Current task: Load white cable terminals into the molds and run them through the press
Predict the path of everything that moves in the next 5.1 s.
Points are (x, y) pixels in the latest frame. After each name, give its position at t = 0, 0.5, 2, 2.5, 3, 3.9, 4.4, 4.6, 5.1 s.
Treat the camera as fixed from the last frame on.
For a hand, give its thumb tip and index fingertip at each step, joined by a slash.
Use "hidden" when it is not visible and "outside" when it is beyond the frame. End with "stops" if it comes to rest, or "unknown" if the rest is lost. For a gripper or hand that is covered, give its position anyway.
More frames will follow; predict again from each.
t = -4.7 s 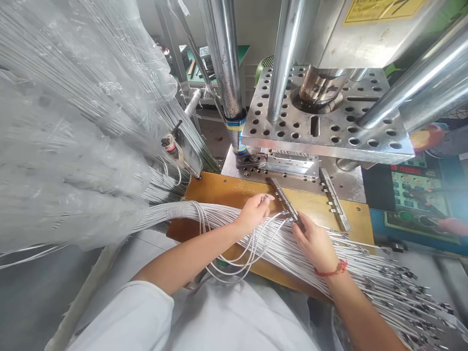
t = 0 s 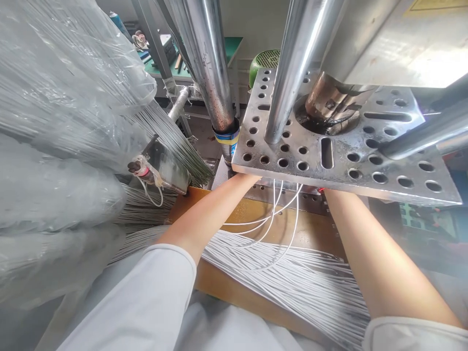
small bunch of white cables: (273, 220) (273, 222) (266, 248) stops
small bunch of white cables: hidden hidden hidden hidden hidden hidden (289, 265) (291, 252) (279, 264)

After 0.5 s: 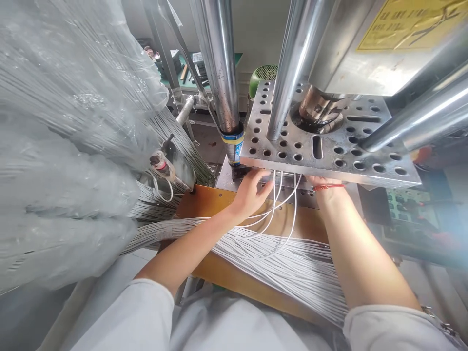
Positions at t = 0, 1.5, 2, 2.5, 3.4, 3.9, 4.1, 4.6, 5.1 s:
small bunch of white cables: (275, 207) (270, 225) stops
small bunch of white cables: hidden hidden hidden hidden hidden (290, 253) (291, 241) (280, 249) (260, 272)
left hand: (272, 182)/(271, 174) (217, 288)/(215, 297) (218, 289)/(215, 296) (238, 299)/(236, 307) (256, 259)/(259, 237) (268, 247)/(264, 247) (268, 233)/(267, 237) (267, 249)/(261, 256) (297, 278)/(294, 285)

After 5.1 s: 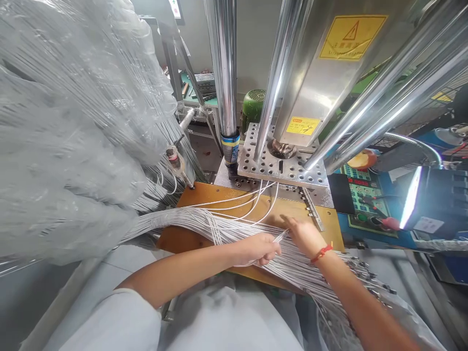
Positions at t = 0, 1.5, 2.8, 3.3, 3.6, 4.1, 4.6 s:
long metal mold bar: (312, 209) (293, 220) stops
left hand: (281, 246)/(279, 253) (291, 236)/(289, 241) (293, 230)/(287, 236) (291, 231)/(287, 237) (287, 231)/(285, 238) (279, 215)/(278, 219) (280, 220)/(282, 223)
right hand: (290, 227)/(280, 217) (298, 238)/(299, 229) stops

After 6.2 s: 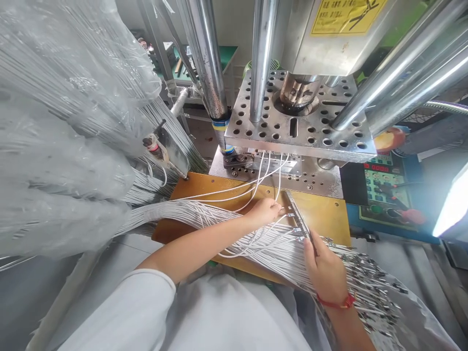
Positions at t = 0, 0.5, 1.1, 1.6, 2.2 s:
left hand: (281, 207)/(280, 213) (284, 207)/(283, 216) (286, 211)/(282, 218) (285, 209)/(281, 213) (291, 238)/(286, 237)
right hand: (308, 242)/(308, 228) (302, 243)/(307, 229) (298, 249)/(305, 233) stops

